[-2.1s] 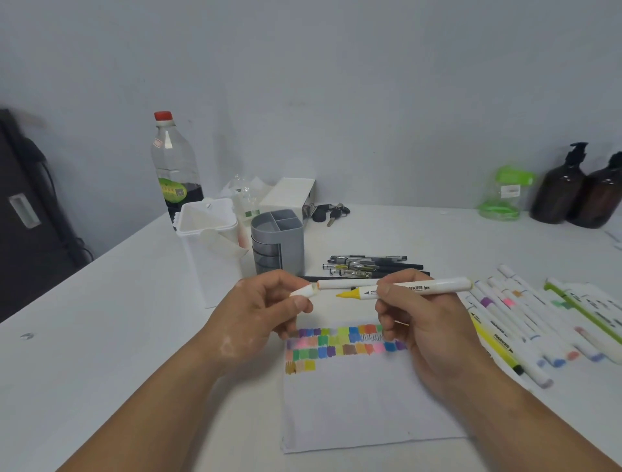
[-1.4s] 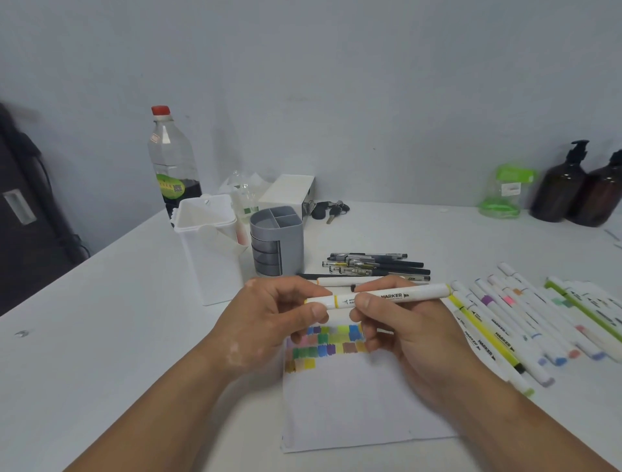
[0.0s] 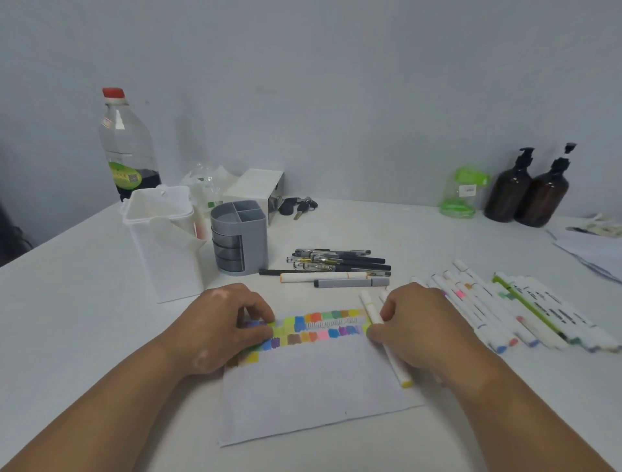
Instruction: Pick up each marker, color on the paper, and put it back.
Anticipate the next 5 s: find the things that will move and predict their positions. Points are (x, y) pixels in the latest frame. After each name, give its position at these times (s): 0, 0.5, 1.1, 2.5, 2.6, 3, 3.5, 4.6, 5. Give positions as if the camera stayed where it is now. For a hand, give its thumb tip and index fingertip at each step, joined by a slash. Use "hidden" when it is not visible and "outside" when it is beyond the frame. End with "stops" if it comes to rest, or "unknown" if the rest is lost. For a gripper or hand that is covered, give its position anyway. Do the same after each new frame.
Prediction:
white marker with orange ends: (324, 276) (324, 276) (310, 280) (305, 286) (307, 290) (315, 294) (332, 296) (294, 325) (297, 324)
white cap of orange marker: (358, 275) hidden hidden (264, 301) (267, 305) (282, 303) hidden hidden hidden
left hand: (273, 326)/(273, 321) (266, 316)/(265, 312) (260, 299)/(263, 299) (272, 303)/(281, 293) (270, 306)/(286, 299) (287, 300)/(290, 318) (258, 316)/(246, 317) (259, 333)/(248, 329) (260, 334)/(247, 330)
right hand: (374, 329)/(388, 326) (365, 274)/(357, 273) (340, 284)/(329, 276) (312, 285)/(308, 280) (311, 284)/(310, 284) (292, 297)/(296, 295) (314, 300)/(308, 306) (264, 349)/(265, 348) (267, 343)/(271, 344)

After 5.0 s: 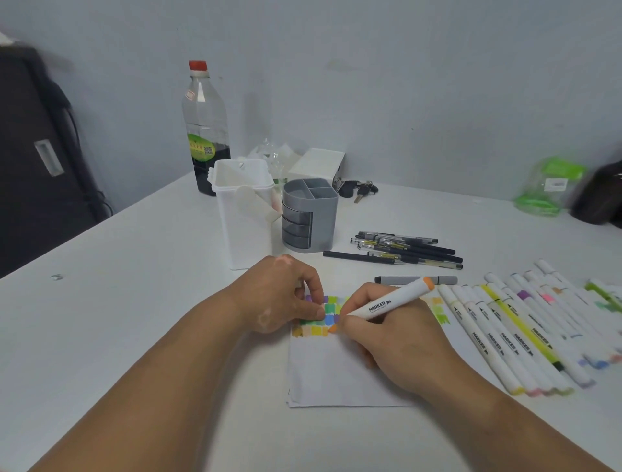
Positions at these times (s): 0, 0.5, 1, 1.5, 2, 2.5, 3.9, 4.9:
white marker with orange ends: (382, 306) (385, 302) (467, 266) (469, 259) (438, 267) (436, 271) (487, 344) (487, 344)
gray marker with black end: (414, 280) (414, 280) (414, 280) (414, 280) (414, 280) (414, 280) (414, 280) (395, 258)
white cap of orange marker: hidden hidden (313, 252) (348, 264) (362, 276) (356, 269) hidden hidden
gray marker cap: (448, 280) (448, 280) hidden hidden hidden hidden hidden (357, 280)
left hand: (329, 311)/(318, 306) (328, 312)/(318, 304) (311, 260)/(323, 244) (344, 272)/(355, 266) (356, 278)/(370, 278) (350, 269)/(364, 269) (332, 287)/(332, 290) (347, 270)/(366, 271)
right hand: (341, 321)/(346, 323) (345, 322)/(348, 322) (404, 267)/(410, 266) (416, 267)/(417, 266) (390, 276)/(395, 274) (383, 272)/(386, 270) (431, 272)/(413, 263) (376, 258)/(378, 262)

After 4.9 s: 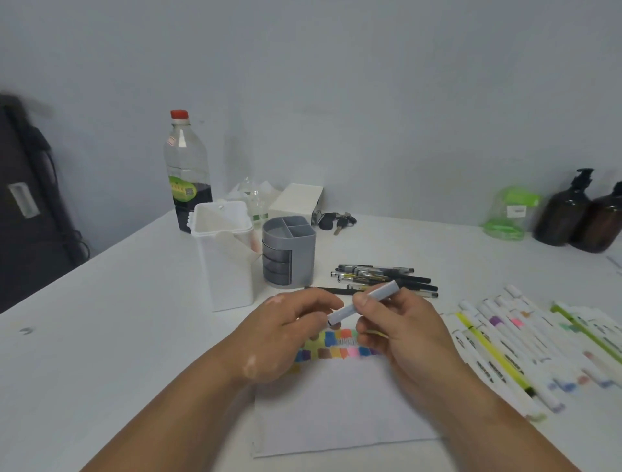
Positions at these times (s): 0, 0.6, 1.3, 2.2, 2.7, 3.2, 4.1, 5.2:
gray marker with black end: (363, 303) (390, 305) (341, 345) (338, 348) (342, 347) (342, 344) (419, 297) (394, 307)
gray marker cap: (335, 317) (294, 315) (277, 327) (277, 327) (278, 326) (284, 317) (297, 298) (335, 320)
left hand: (325, 309)/(344, 308) (329, 317)/(329, 317) (311, 349)/(309, 339) (309, 348)/(305, 340) (309, 349)/(305, 340) (310, 349)/(306, 340) (302, 298)/(305, 290) (332, 322)/(345, 320)
right hand: (352, 295)/(355, 298) (361, 304)/(364, 313) (318, 357)/(310, 359) (316, 357)/(309, 362) (318, 359)/(312, 363) (321, 351)/(319, 361) (379, 305)/(384, 300) (374, 318)/(367, 313)

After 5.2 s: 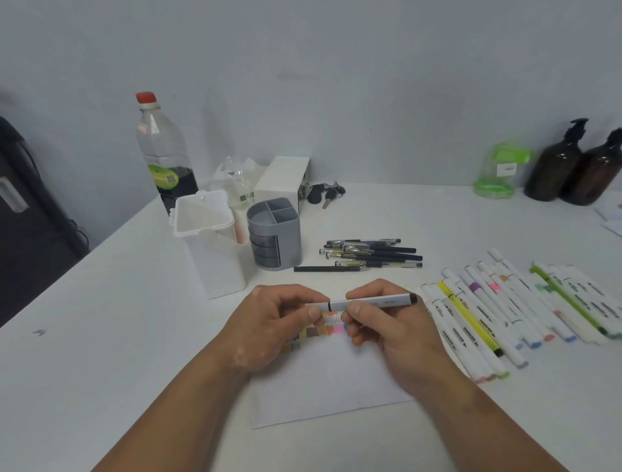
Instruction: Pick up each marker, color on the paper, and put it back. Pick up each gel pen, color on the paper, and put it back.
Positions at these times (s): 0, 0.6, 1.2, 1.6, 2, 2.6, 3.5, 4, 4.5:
gray marker with black end: (362, 304) (375, 297) (423, 366) hidden hidden hidden hidden hidden (433, 339)
slim black pen: (330, 269) (330, 269) (330, 269) (330, 269) (330, 269) (330, 269) (325, 269) (369, 322) (366, 325)
gray marker cap: (318, 307) (341, 322) hidden hidden hidden hidden hidden hidden (446, 367)
left hand: (316, 307)/(328, 304) (341, 329)/(340, 330) (330, 351)/(321, 313) (307, 350)/(306, 312) (331, 341)/(327, 307) (321, 320)/(321, 308) (300, 318)/(303, 314) (302, 329)/(307, 322) (319, 377)/(323, 328)
right hand: (352, 304)/(347, 299) (350, 295)/(351, 302) (405, 327)/(412, 312) (409, 332)/(395, 322) (437, 325)/(427, 321) (415, 299)/(408, 282) (341, 266)/(332, 264) (350, 323)/(332, 334) (336, 337)/(328, 344)

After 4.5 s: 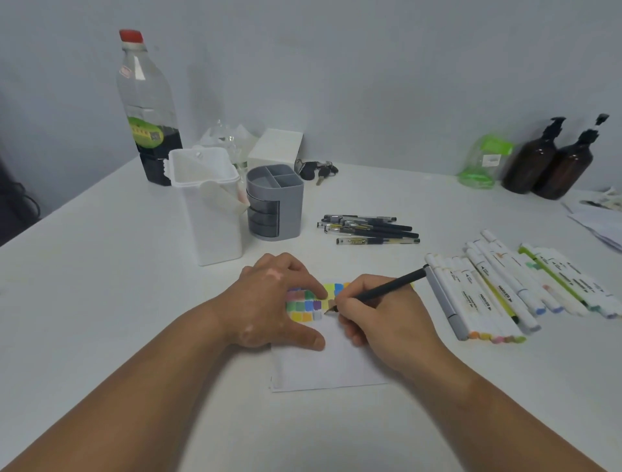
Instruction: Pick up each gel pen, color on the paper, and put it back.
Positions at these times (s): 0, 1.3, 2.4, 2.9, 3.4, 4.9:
slim black pen: (377, 291) (406, 274) outside hidden hidden hidden
left hand: (329, 342)/(329, 296) (340, 293)/(343, 267) outside outside outside (311, 256)/(310, 264)
right hand: (344, 303)/(338, 309) (387, 283)/(375, 279) outside outside outside (380, 242)/(370, 242)

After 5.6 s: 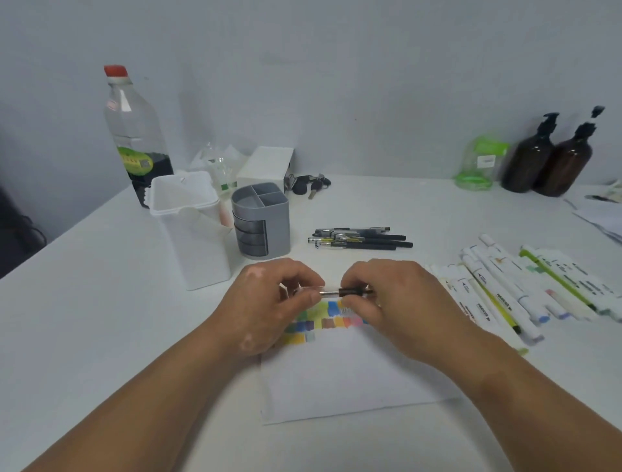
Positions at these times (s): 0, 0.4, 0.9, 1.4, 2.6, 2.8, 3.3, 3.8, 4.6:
clear gel pen with black grip: (342, 291) (363, 287) (369, 285) (380, 277) (370, 306) (369, 307) (371, 308) (374, 304) (416, 269)
clear gel pen cap: (313, 292) hidden hidden hidden hidden hidden hidden hidden (312, 279)
left hand: (317, 289)/(323, 287) (332, 296)/(341, 289) (344, 298)/(341, 306) (348, 294)/(347, 303) (328, 360)/(330, 313) (328, 362)/(330, 314) (328, 362)/(328, 314) (326, 361)/(329, 313) (308, 289)/(317, 272)
right hand: (347, 291)/(344, 289) (354, 289)/(361, 282) (344, 291)/(346, 294) (357, 278)/(361, 288) (339, 328)/(333, 329) (335, 326)/(332, 330) (337, 327)/(336, 331) (342, 321)/(342, 328) (380, 272)/(384, 275)

